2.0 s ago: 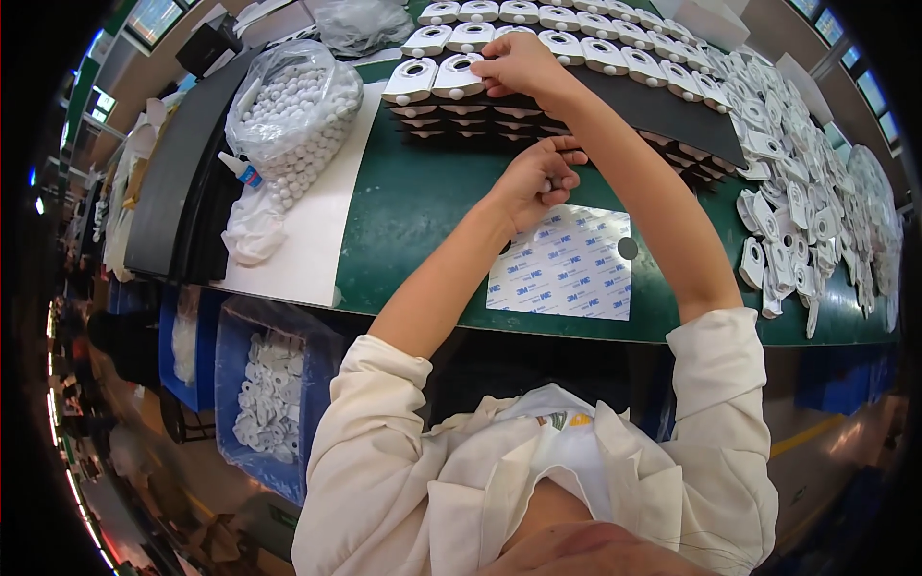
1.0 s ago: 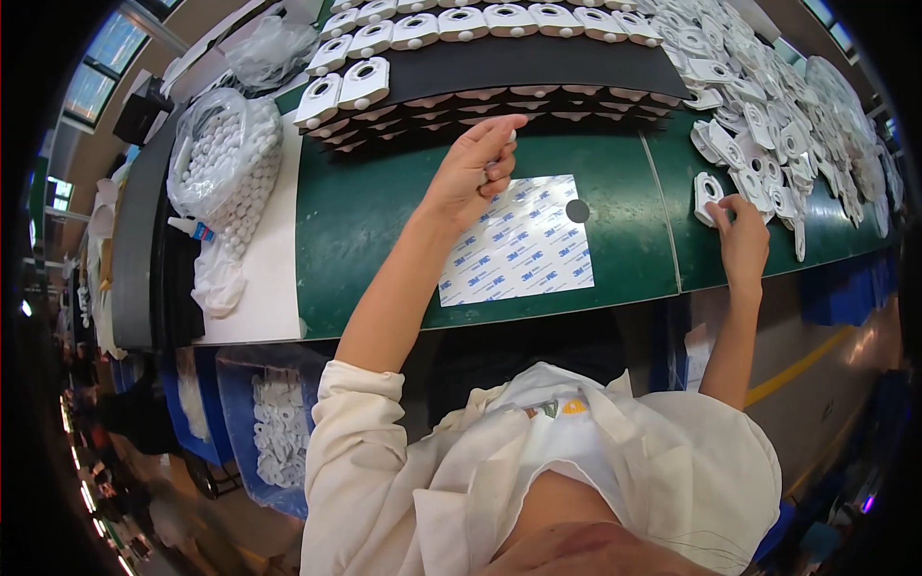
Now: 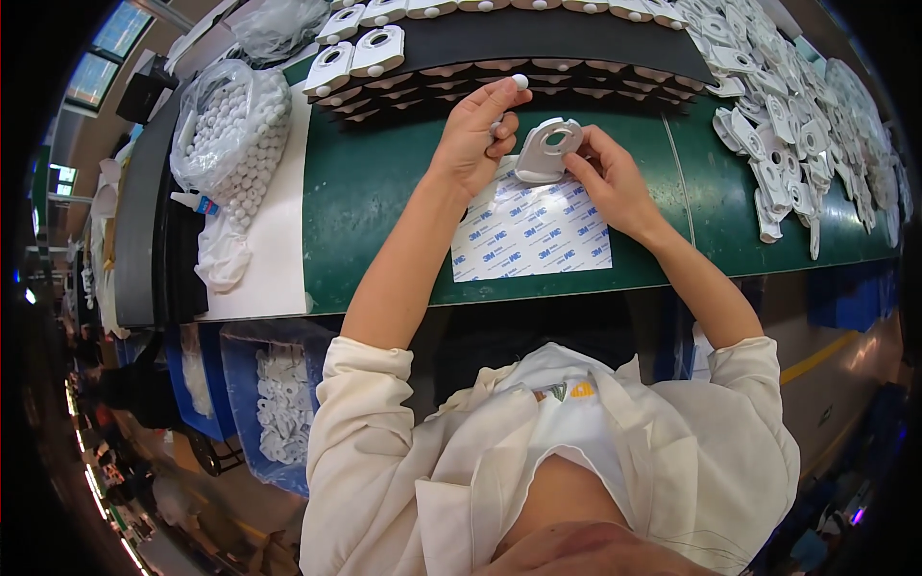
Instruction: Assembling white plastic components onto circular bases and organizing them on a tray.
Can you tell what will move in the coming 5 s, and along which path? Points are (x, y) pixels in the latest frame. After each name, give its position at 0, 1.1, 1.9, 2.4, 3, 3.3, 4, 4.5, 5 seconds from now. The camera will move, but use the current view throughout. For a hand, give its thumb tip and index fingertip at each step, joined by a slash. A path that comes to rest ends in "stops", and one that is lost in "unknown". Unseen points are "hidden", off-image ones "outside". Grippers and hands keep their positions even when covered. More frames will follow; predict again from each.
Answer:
white plastic plate with round hole: (547, 151) (601, 111) (614, 112) (600, 125) (436, 41) stops
white plastic plate with round hole: hidden hidden hidden hidden hidden hidden (751, 144) (692, 130) (547, 151)
small white ball: (520, 82) (536, 98) (565, 121) (561, 160) (434, 63) (441, 56) stops
small white ball: hidden hidden hidden hidden (491, 116) (489, 113) (517, 103) (530, 97) (520, 85)
left hand: (509, 82)/(520, 86) (528, 99)/(531, 88) (558, 123)/(555, 124) (559, 165)/(546, 159) (445, 69)/(509, 91) (463, 72)/(507, 86) (507, 80)/(526, 102) (531, 97)/(532, 93) (512, 84)/(520, 87)
right hand: (568, 159)/(562, 149) (601, 125)/(586, 113) (612, 121)/(597, 105) (595, 134)/(583, 115) (447, 30)/(452, 25) (476, 27)/(483, 16) (744, 155)/(759, 127) (687, 150)/(690, 133) (566, 157)/(559, 148)

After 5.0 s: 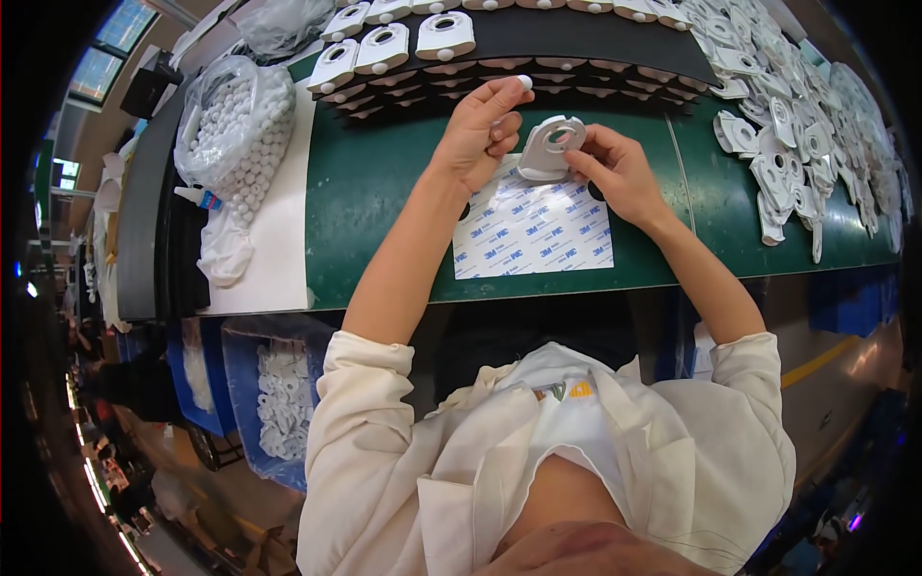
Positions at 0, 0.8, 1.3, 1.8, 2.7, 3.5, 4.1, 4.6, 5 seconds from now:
white plastic plate with round hole: (549, 150) (539, 165) (611, 109) (611, 114) (502, 28) stops
white plastic plate with round hole: hidden hidden hidden hidden hidden (744, 140) (681, 175) (695, 176) (583, 126)
white plastic plate with round hole: hidden hidden hidden hidden hidden (737, 127) (692, 138) stops
small white ball: (523, 84) (527, 84) (554, 109) (565, 120) (509, 47) stops
small white ball: hidden hidden hidden hidden hidden (522, 107) (531, 101) (538, 94) (529, 93)
left hand: (514, 83)/(523, 86) (518, 87)/(527, 78) (547, 110)/(547, 104) (559, 125)/(552, 122) (510, 90)/(526, 95) (515, 83)/(534, 103) (533, 99)/(534, 95) (529, 93)/(537, 93) (521, 97)/(521, 87)
right hand: (568, 156)/(561, 147) (563, 163)/(558, 153) (612, 119)/(596, 106) (611, 121)/(597, 105) (513, 16)/(512, 11) (730, 140)/(742, 118) (679, 196)/(702, 191) (710, 189)/(713, 183) (605, 136)/(594, 128)

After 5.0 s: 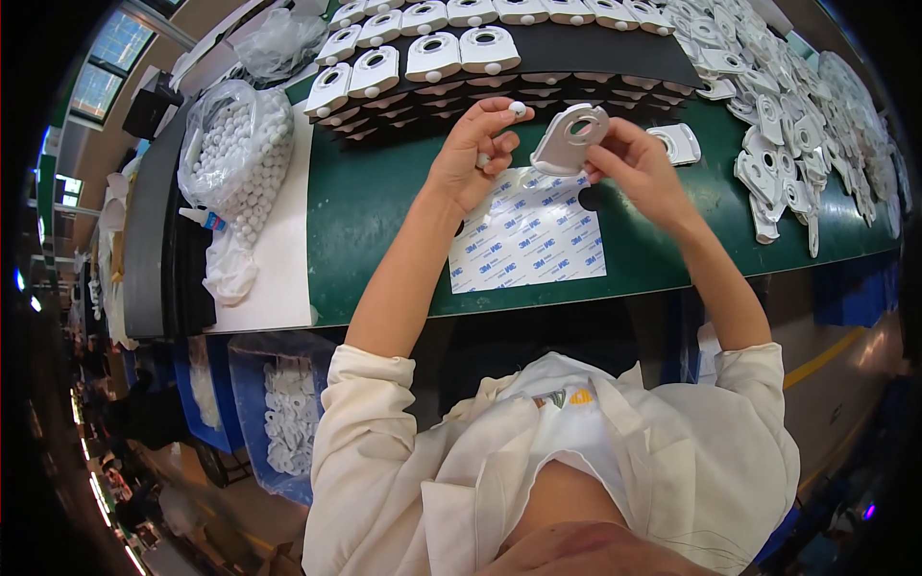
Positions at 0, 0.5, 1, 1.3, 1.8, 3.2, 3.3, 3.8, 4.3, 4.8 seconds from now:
white plastic plate with round hole: (569, 140) (538, 165) (531, 176) (582, 131) (596, 122) (542, 44) stops
white plastic plate with round hole: (676, 144) (676, 144) (676, 144) (676, 144) (676, 144) (676, 144) (676, 144) (672, 146) (590, 154) (535, 163)
small white ball: (517, 109) (516, 105) (517, 108) (527, 114) (549, 137) (554, 63) stops
small white ball: (483, 158) (484, 159) (483, 161) hidden hidden (498, 130) (498, 128) (514, 116) (520, 111) (510, 102)
left hand: (509, 114)/(510, 104) (507, 106)/(515, 106) (507, 113)/(516, 96) (526, 122)/(527, 108) (554, 151)/(542, 133) (495, 115)/(503, 102) (501, 123)/(507, 105) (508, 105)/(521, 116) (514, 113)/(517, 104) (504, 104)/(510, 97)
right hand: (591, 148)/(581, 141) (557, 170)/(553, 158) (556, 175)/(552, 162) (585, 141)/(573, 130) (600, 133)/(584, 120) (560, 30)/(561, 24) (592, 42)/(593, 26) (692, 156)/(677, 126) (624, 161)/(616, 146) (554, 169)/(547, 157)

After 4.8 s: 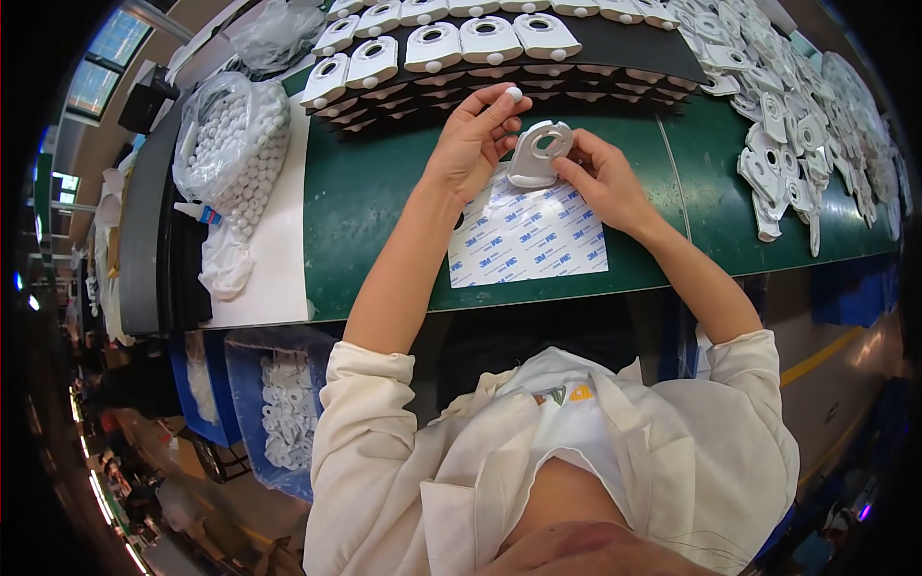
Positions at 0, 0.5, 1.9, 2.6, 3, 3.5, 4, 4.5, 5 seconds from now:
white plastic plate with round hole: (539, 156) (540, 163) (593, 110) (597, 34) stops
white plastic plate with round hole: hidden hidden hidden hidden hidden (741, 165) (718, 170) (699, 159) (568, 139)
small white ball: (513, 94) (513, 98) (559, 139) (613, 55) stops
left hand: (508, 95)/(513, 88) (506, 101)/(510, 82) (563, 157)/(556, 129) (507, 89)/(516, 101) (502, 88)/(512, 98) (251, 90)/(234, 88) (250, 111)/(238, 105) (216, 96)/(202, 111) (202, 108)/(206, 94)
right hand: (557, 162)/(550, 149) (559, 167)/(557, 157) (596, 128)/(582, 113) (611, 25)/(610, 23) (698, 92)/(719, 66) (736, 172)/(746, 161) (731, 169)/(737, 167) (706, 165)/(708, 164) (595, 150)/(583, 137)

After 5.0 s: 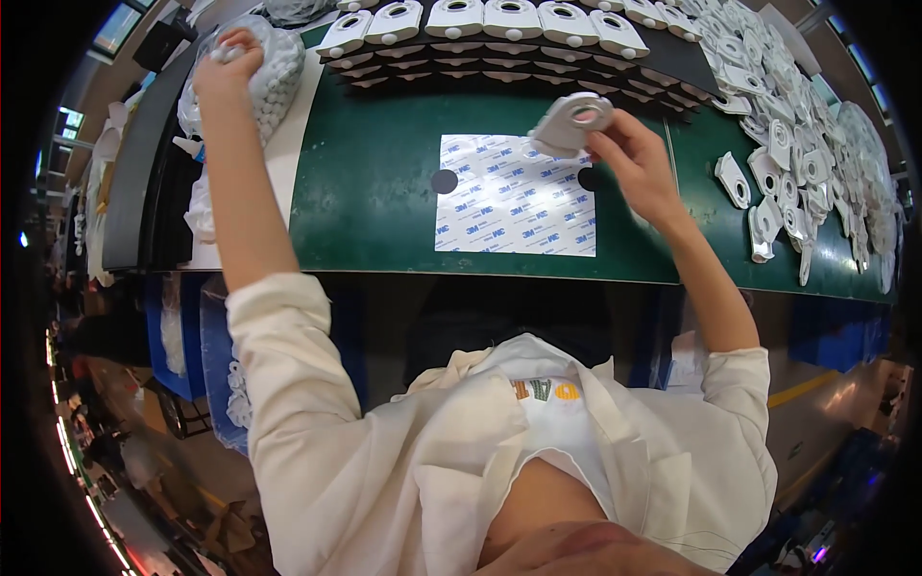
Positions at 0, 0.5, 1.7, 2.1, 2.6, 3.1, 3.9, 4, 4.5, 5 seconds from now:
white plastic plate with round hole: (571, 124) (543, 133) (602, 102) (612, 95) (608, 97) (594, 96) (663, 47) stops
white plastic plate with round hole: (732, 180) (732, 180) (732, 180) (732, 180) (732, 180) (732, 180) (732, 180) (732, 180) (732, 180) (709, 165)
handful of small white balls: (226, 55) (493, 92) (506, 111) (506, 107) (516, 106) (522, 112) (495, 120) (494, 119) (496, 110) (502, 120)
small white ball: hidden hidden (533, 75) (553, 99) (553, 105) (560, 121) (670, 70) stops
small white ball: hidden hidden hidden hidden hidden hidden (519, 98) (518, 98) (511, 82) (531, 82)
left hand: (214, 50)/(221, 36) (513, 49)/(527, 40) (526, 78)/(535, 68) (551, 104)/(552, 87) (557, 120)/(549, 100) (568, 137)/(549, 118) (519, 99)/(521, 80) (517, 102)/(519, 79) (506, 65)/(525, 80) (526, 80)/(532, 69)
right hand: (596, 137)/(586, 124) (563, 140)/(556, 130) (604, 116)/(588, 101) (615, 109)/(600, 91) (608, 111)/(594, 94) (600, 113)/(585, 95) (677, 43)/(674, 39) (673, 44)/(672, 40) (746, 140)/(752, 122) (702, 183)/(717, 174)

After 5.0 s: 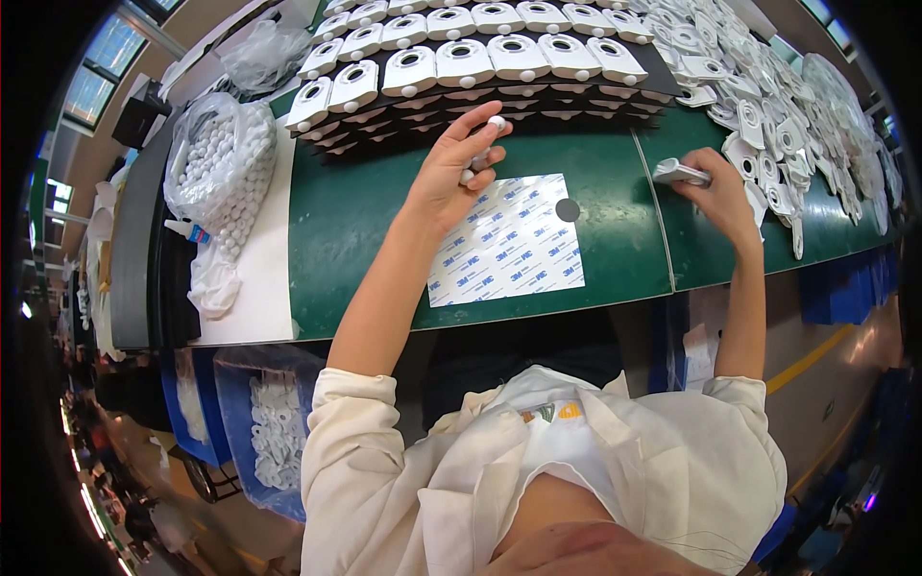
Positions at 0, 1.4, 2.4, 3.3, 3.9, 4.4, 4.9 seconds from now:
white plastic plate with round hole: (681, 173) (515, 179) (573, 133) (652, 44) (651, 66) stops
handful of small white balls: (474, 167) (465, 161) (475, 155) (473, 168) (459, 156) (414, 140) hidden
small white ball: (496, 124) (486, 112) (524, 146) (621, 102) (666, 86) stops
left hand: (490, 123)/(495, 110) (477, 116)/(487, 111) (524, 149)/(520, 148) (486, 122)/(489, 149) (450, 110)/(473, 125) (401, 88)/(423, 110) (164, 141)/(183, 147)
right hand: (682, 186)/(694, 173) (536, 180)/(531, 170) (580, 140)/(562, 127) (674, 61)/(674, 38) (676, 53)/(665, 55) (694, 80)/(678, 66) (703, 85)/(678, 74)

